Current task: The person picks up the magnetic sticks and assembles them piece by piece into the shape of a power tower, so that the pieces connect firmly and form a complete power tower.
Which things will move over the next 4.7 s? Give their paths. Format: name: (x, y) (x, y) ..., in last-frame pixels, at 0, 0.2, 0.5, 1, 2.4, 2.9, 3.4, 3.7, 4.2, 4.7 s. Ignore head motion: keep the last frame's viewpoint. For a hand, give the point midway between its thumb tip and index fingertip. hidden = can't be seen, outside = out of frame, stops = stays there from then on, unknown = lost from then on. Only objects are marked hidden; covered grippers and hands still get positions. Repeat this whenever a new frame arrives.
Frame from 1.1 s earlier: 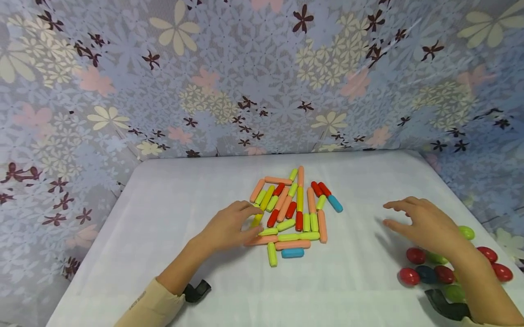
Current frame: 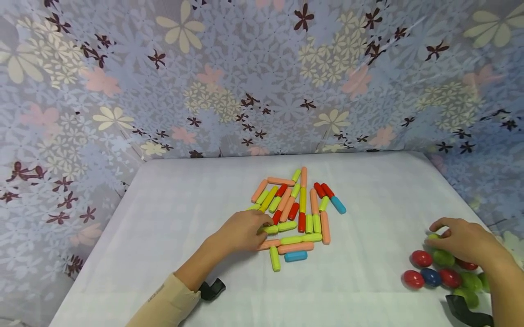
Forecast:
short lime green magnetic stick: (269, 230) (272, 227) (280, 235) (294, 247) (296, 249) stops
lime green magnetic ball: (434, 239) (424, 230) (369, 228) (314, 244) (289, 268) stops
short lime green magnetic stick: (312, 237) (312, 237) (312, 237) hidden (312, 237) (320, 240) (307, 228) (315, 229) (319, 242) (322, 245)
left hand: (276, 229) (279, 229) (292, 237) (305, 249) stops
right hand: (434, 237) (421, 231) (370, 228) (317, 246) (324, 236) (319, 243) (310, 229) (316, 231) (325, 239) (408, 243)

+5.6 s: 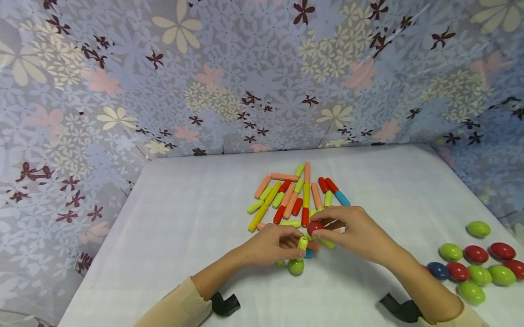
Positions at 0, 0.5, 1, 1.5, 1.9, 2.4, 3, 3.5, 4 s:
short lime green magnetic stick: (302, 246) (300, 248) (299, 245) (295, 262) stops
lime green magnetic ball: (296, 266) (295, 267) (295, 266) (298, 281) (303, 283) (303, 284) (303, 286) (303, 284) (308, 273)
short lime green magnetic stick: (327, 243) (327, 243) (324, 234) (310, 239) (300, 238) (300, 237) (300, 239) (296, 239) (289, 236)
red magnetic ball: (315, 229) (305, 232) (302, 228) (290, 239) (284, 241) (282, 241) (283, 242) (281, 242) (275, 257)
lime green magnetic ball: (450, 253) (450, 253) (450, 253) (450, 253) (450, 253) (442, 254) (341, 232) (315, 233) (300, 225)
left hand: (311, 247) (311, 246) (311, 235) (307, 238) (308, 244) (309, 238) (310, 238) (307, 244) (300, 241)
right hand: (318, 228) (323, 223) (329, 236) (327, 236) (401, 227) (437, 252) (342, 232) (323, 232) (317, 244)

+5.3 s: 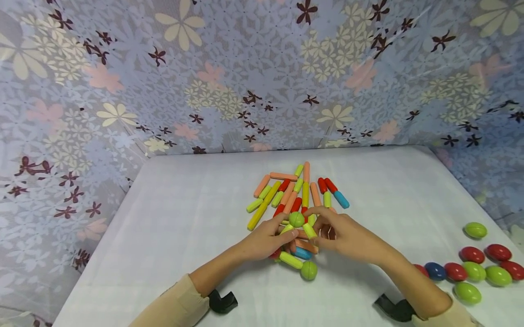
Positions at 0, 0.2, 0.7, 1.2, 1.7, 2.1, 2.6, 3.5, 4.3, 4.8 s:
short lime green magnetic stick: (291, 261) (289, 262) (286, 265) (289, 264) (304, 291) (309, 289) (298, 282) (294, 270) (301, 272) (302, 273)
lime green magnetic ball: (309, 270) (307, 273) (303, 278) (307, 271) (325, 296) (328, 298) (317, 293) (313, 277) (321, 269) (321, 270)
short lime green magnetic stick: (287, 231) (287, 232) (289, 243) (292, 256) (294, 268) (302, 266) (296, 259) (292, 248) (288, 256) (287, 257)
red magnetic ball: (275, 253) (275, 255) (272, 256) (271, 259) (283, 286) (287, 280) (280, 270) (275, 265) (281, 274) (281, 276)
lime green magnetic ball: (296, 219) (298, 221) (297, 229) (297, 232) (307, 253) (314, 253) (310, 249) (302, 238) (294, 237) (293, 240)
short lime green magnetic stick: (309, 232) (305, 235) (303, 248) (303, 251) (316, 273) (322, 274) (314, 270) (308, 256) stops
short blue magnetic stick: (302, 253) (302, 253) (302, 253) (305, 250) (308, 247) (309, 244) (299, 233) (290, 218) stops
long salmon magnetic stick: (305, 245) (305, 245) (304, 242) (302, 239) (301, 236) (300, 230) (297, 219) (296, 214) stops
left hand: (305, 228) (305, 228) (305, 228) (305, 231) (309, 248) (301, 240) (304, 242) (307, 238) (300, 237) (300, 238)
right hand: (313, 226) (307, 227) (302, 246) (304, 251) (313, 271) (321, 271) (314, 263) (311, 254) (325, 261) (332, 222)

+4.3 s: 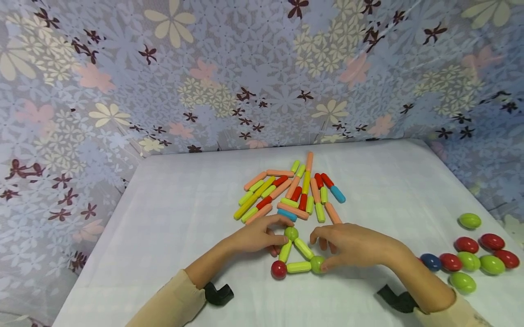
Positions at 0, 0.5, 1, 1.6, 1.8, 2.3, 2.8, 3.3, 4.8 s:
short lime green magnetic stick: (299, 267) (299, 269) (299, 269) (299, 269) (299, 269) (299, 269) (299, 269) (298, 261) (303, 253)
lime green magnetic ball: (318, 264) (318, 265) (318, 265) (318, 265) (318, 265) (318, 265) (318, 265) (316, 259) (317, 243)
red magnetic ball: (278, 270) (279, 272) (279, 272) (279, 272) (279, 272) (279, 272) (279, 272) (278, 267) (288, 266)
short lime green magnetic stick: (304, 249) (303, 250) (303, 250) (303, 250) (303, 250) (303, 250) (303, 250) (298, 242) (299, 236)
short lime green magnetic stick: (320, 212) (320, 212) (329, 216) (306, 213) (293, 226) (290, 226) (290, 226) (287, 220) (282, 216)
short lime green magnetic stick: (309, 205) (309, 205) (309, 205) (309, 205) (309, 205) (309, 206) (318, 216) (309, 247) (320, 235)
short red magnetic stick: (303, 203) (303, 203) (303, 203) (303, 203) (303, 203) (303, 203) (303, 203) (303, 203) (301, 216)
left hand: (297, 233) (296, 234) (296, 234) (297, 233) (296, 232) (296, 232) (296, 232) (294, 227) (291, 224)
right hand: (322, 256) (328, 217) (329, 221) (308, 216) (297, 225) (313, 203) (319, 217) (316, 250) (307, 216)

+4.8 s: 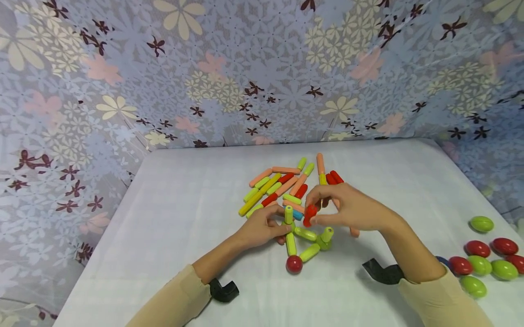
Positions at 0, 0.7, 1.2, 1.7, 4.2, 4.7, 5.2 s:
short red magnetic stick: (309, 215) (298, 262) stops
lime green magnetic ball: (481, 223) (481, 223) (481, 223) hidden (292, 210) stops
red magnetic ball: (504, 246) (504, 246) (504, 246) (504, 246) (453, 211) (349, 222) (333, 227)
right hand: (315, 215) (330, 217) unknown

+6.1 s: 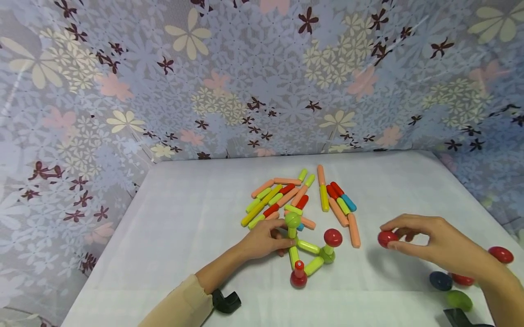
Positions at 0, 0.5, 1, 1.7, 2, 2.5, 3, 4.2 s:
short lime green magnetic stick: (314, 265) (314, 265) (314, 265) (314, 265) (314, 265) (314, 265) (314, 265) (315, 253)
lime green magnetic ball: (327, 255) (327, 255) (327, 255) (327, 255) (327, 255) (327, 255) (327, 255) (316, 241)
red magnetic ball: (298, 280) (298, 280) (298, 280) (298, 280) (298, 280) (298, 280) (298, 280) (316, 278)
lime green magnetic ball: (292, 241) (292, 241) (292, 241) (292, 241) (292, 241) (292, 241) (292, 241) (282, 253)
short lime green magnetic stick: (292, 232) (292, 232) (292, 232) (292, 232) (292, 232) (292, 232) (292, 232) (282, 242)
short lime green magnetic stick: (329, 249) (329, 249) (329, 249) (329, 249) (329, 249) (329, 249) (329, 249) (318, 233)
short red magnetic stick: (299, 268) (299, 268) (299, 268) (299, 268) (299, 268) (299, 268) (299, 268) (319, 271)
lime green magnetic ball: (292, 219) (292, 219) (292, 219) (292, 219) (292, 219) (292, 219) (292, 219) (280, 230)
red magnetic ball: (333, 237) (333, 237) (333, 237) (333, 237) (333, 237) (333, 237) (333, 237) (321, 221)
red magnetic ball: (388, 239) (300, 259) (302, 265) (302, 263) (302, 263) (302, 263) (302, 263) (322, 264)
long salmon magnetic stick: (338, 212) (338, 212) (338, 212) (338, 212) (338, 210) (330, 213) (311, 234) (300, 235)
right hand: (388, 239) (304, 262) (305, 268) (339, 198) (343, 207) (333, 216) (317, 233) (325, 234)

